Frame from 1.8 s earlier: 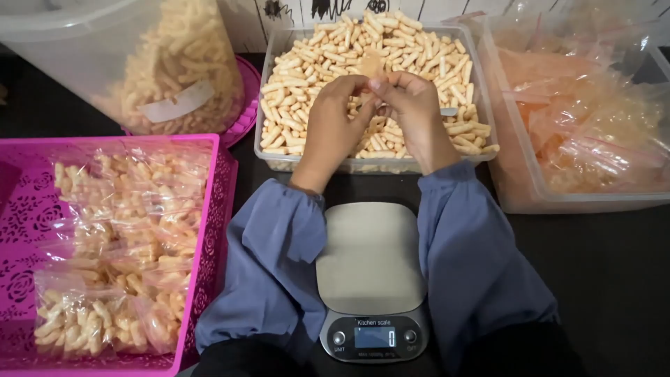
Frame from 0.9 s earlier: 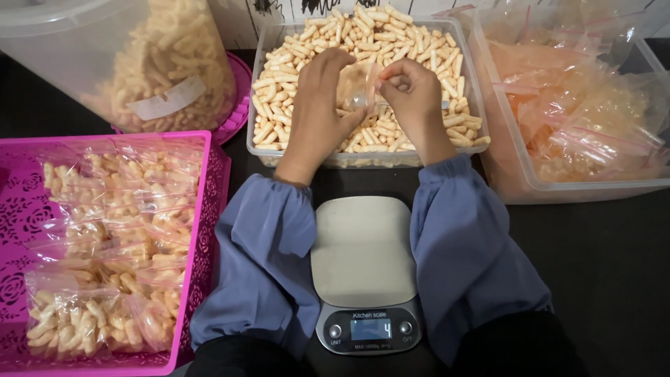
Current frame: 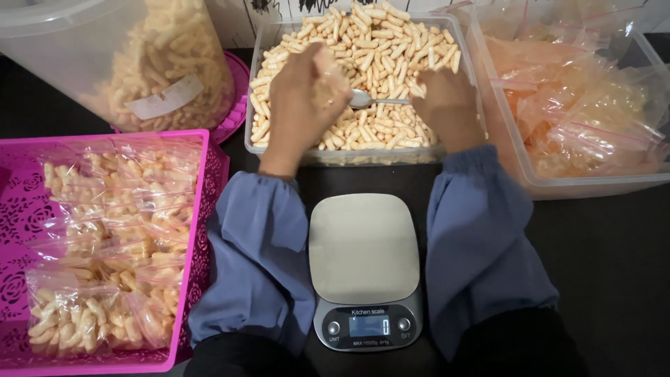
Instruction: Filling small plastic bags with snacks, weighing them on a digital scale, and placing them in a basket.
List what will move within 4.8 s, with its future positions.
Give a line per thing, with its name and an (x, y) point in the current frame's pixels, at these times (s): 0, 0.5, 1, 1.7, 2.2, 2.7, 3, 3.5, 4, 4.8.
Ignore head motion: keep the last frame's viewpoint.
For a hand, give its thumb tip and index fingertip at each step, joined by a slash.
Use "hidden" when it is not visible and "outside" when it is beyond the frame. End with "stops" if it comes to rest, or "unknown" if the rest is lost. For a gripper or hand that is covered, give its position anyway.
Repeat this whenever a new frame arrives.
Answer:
small clear zip bag: (329, 82) (312, 83) (314, 83) (315, 88) (318, 92) (315, 83) (315, 82) (321, 86) (325, 93) (323, 83)
metal spoon: (389, 101) (392, 96) (392, 84) (391, 62) (370, 65) (404, 59) (390, 93) (402, 58) (373, 71) (411, 71)
left hand: (349, 91)/(325, 45) (329, 83)/(306, 51) (332, 93)/(305, 49) (336, 93)/(308, 53) (342, 102)/(317, 57) (336, 91)/(305, 53) (333, 85)/(304, 49) (341, 95)/(312, 53) (349, 104)/(321, 60) (342, 92)/(311, 53)
right hand: (414, 99)/(419, 84) (415, 98)/(417, 104) (418, 64)/(411, 76) (440, 32)/(426, 47) (400, 41)/(388, 49) (455, 30)/(444, 41) (412, 69)/(404, 82) (463, 28)/(448, 43) (402, 43)/(394, 52) (465, 31)/(454, 45)

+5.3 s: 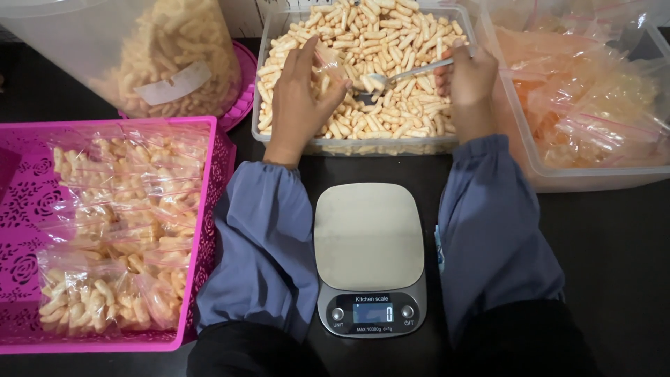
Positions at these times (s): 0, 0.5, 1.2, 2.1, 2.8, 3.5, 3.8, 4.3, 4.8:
small clear zip bag: (329, 71) (333, 79) (323, 70) (350, 77) (372, 182) (368, 216) (356, 219) stops
metal spoon: (410, 72) (413, 50) (419, 59) (415, 101) stops
left hand: (344, 80)/(317, 35) (353, 90)/(328, 48) (345, 81)/(316, 41) (386, 91)/(343, 42) (378, 196)/(360, 145) (363, 210)/(360, 195) (347, 213)/(334, 182) (312, 197)/(295, 178) (306, 195)/(294, 181)
right hand: (458, 40)/(445, 58) (476, 11)/(459, 29) (461, 28)/(454, 37) (367, 123)/(350, 99) (379, 195)/(378, 170) (387, 190)/(384, 180) (394, 195)/(390, 182) (429, 183)/(427, 178) (427, 186)/(426, 182)

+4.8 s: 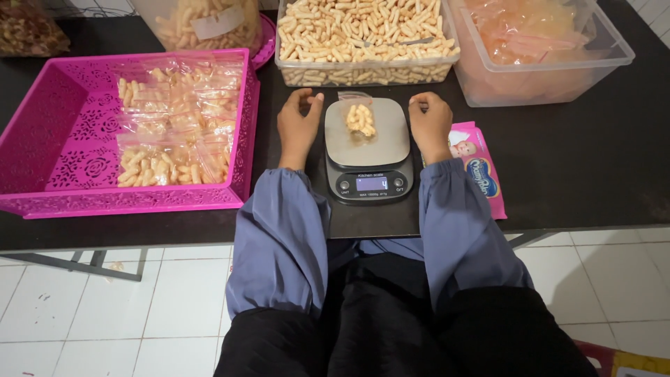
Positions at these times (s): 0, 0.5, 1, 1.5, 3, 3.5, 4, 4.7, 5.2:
small clear zip bag: (359, 116) (360, 118) (366, 104) (370, 115) (135, 98) (113, 73) (144, 97) (144, 80) (132, 81)
left hand: (320, 96)/(310, 92) (360, 122)/(351, 92) (365, 116)/(349, 77) (363, 114)/(348, 80) (72, 85)/(77, 86) (55, 39)/(62, 41) (129, 108)/(123, 112) (133, 88)/(102, 90) (161, 62)/(154, 50)
right hand: (414, 101)/(413, 100) (416, 100)/(414, 99) (373, 106)/(387, 81) (378, 99)/(374, 97) (120, 71)/(124, 84) (102, 49)/(101, 54) (137, 78)/(147, 86) (152, 70)/(150, 65) (199, 63)/(205, 53)

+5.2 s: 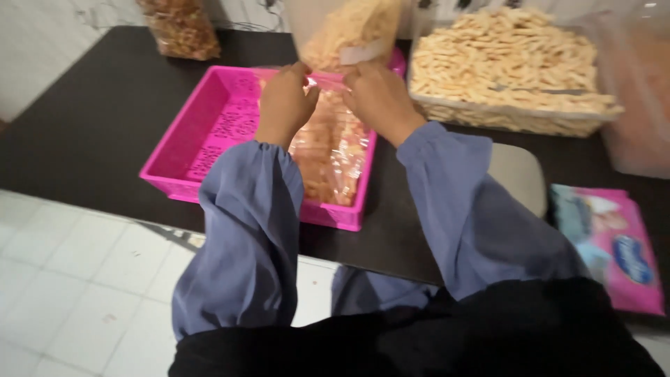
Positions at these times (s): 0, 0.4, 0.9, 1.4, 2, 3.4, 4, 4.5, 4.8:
small clear zip bag: hidden hidden hidden hidden outside outside (536, 42) (489, 48) (502, 50)
left hand: (313, 87)/(309, 76) (468, 87)/(467, 75) (646, 116)/(645, 109) (666, 82)/(667, 65) outside outside (522, 48)/(524, 35) (501, 58)/(480, 40) (505, 67)/(504, 49)
right hand: (346, 93)/(352, 84) (488, 79)/(500, 82) outside outside outside outside (555, 37)/(548, 39) (498, 58)/(499, 49) (510, 51)/(514, 46)

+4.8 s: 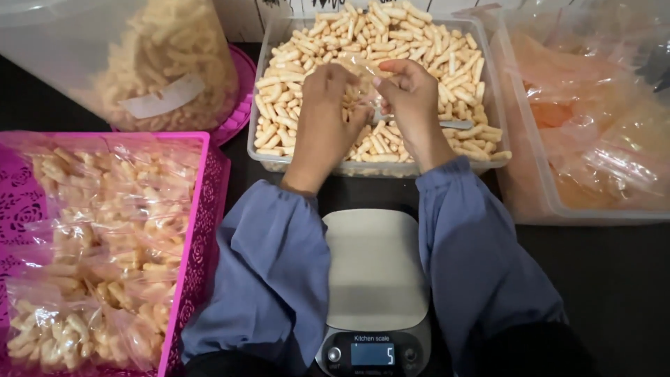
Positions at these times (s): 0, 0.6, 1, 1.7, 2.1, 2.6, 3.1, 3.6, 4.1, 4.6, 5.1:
small clear zip bag: (361, 82) (353, 84) (354, 87) (374, 102) (371, 104) (368, 97) (375, 99) (384, 90) (379, 90) (376, 99) (380, 92)
left hand: (365, 109)/(357, 88) (351, 100)/(351, 102) (358, 101)/(348, 107) (384, 123)/(372, 62) (383, 122)/(372, 75) (364, 104)/(359, 74) (345, 100)/(356, 91) (369, 109)/(365, 94) (359, 106)/(359, 94) (367, 105)/(363, 94) (344, 90)/(346, 94)
right hand: (375, 78)/(379, 70) (362, 84)/(371, 70) (363, 85)/(363, 77) (383, 87)/(373, 75) (375, 98)/(366, 81) (381, 87)/(379, 82) (388, 79)/(389, 74) (394, 74)/(399, 67) (395, 72)/(399, 68) (381, 88)/(379, 84) (408, 69)/(408, 66)

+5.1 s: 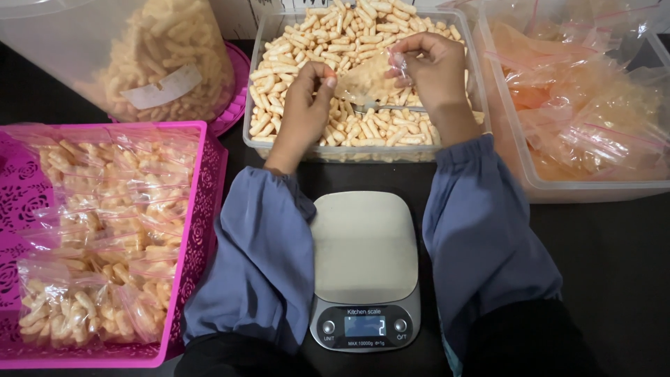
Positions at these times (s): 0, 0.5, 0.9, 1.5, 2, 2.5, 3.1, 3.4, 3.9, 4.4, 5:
metal spoon: (400, 107) (400, 107) (400, 107) (394, 95) (407, 75) (412, 59) (381, 57) (367, 52) (385, 82) (397, 56) (347, 72)
small clear zip bag: (366, 80) (356, 79) (329, 74) (324, 77) (323, 78) (326, 81) (335, 87) (324, 80) (314, 75) (323, 81) (329, 83)
left hand: (332, 78)/(334, 82) (381, 105)/(345, 45) (350, 86)/(319, 53) (345, 81)/(317, 47) (343, 82)/(310, 43) (347, 83)/(311, 46) (359, 95)/(331, 59) (350, 86)/(324, 74) (345, 78)/(301, 57) (342, 82)/(318, 75) (351, 93)/(326, 79)
right hand: (393, 57)/(392, 54) (365, 70)/(363, 66) (412, 90)/(421, 94) (430, 93)/(426, 97) (440, 42)/(431, 43) (467, 37)/(459, 34) (418, 23)/(408, 19) (415, 16)/(409, 5) (422, 52)/(410, 55) (464, 31)/(456, 32) (380, 39)/(371, 32)

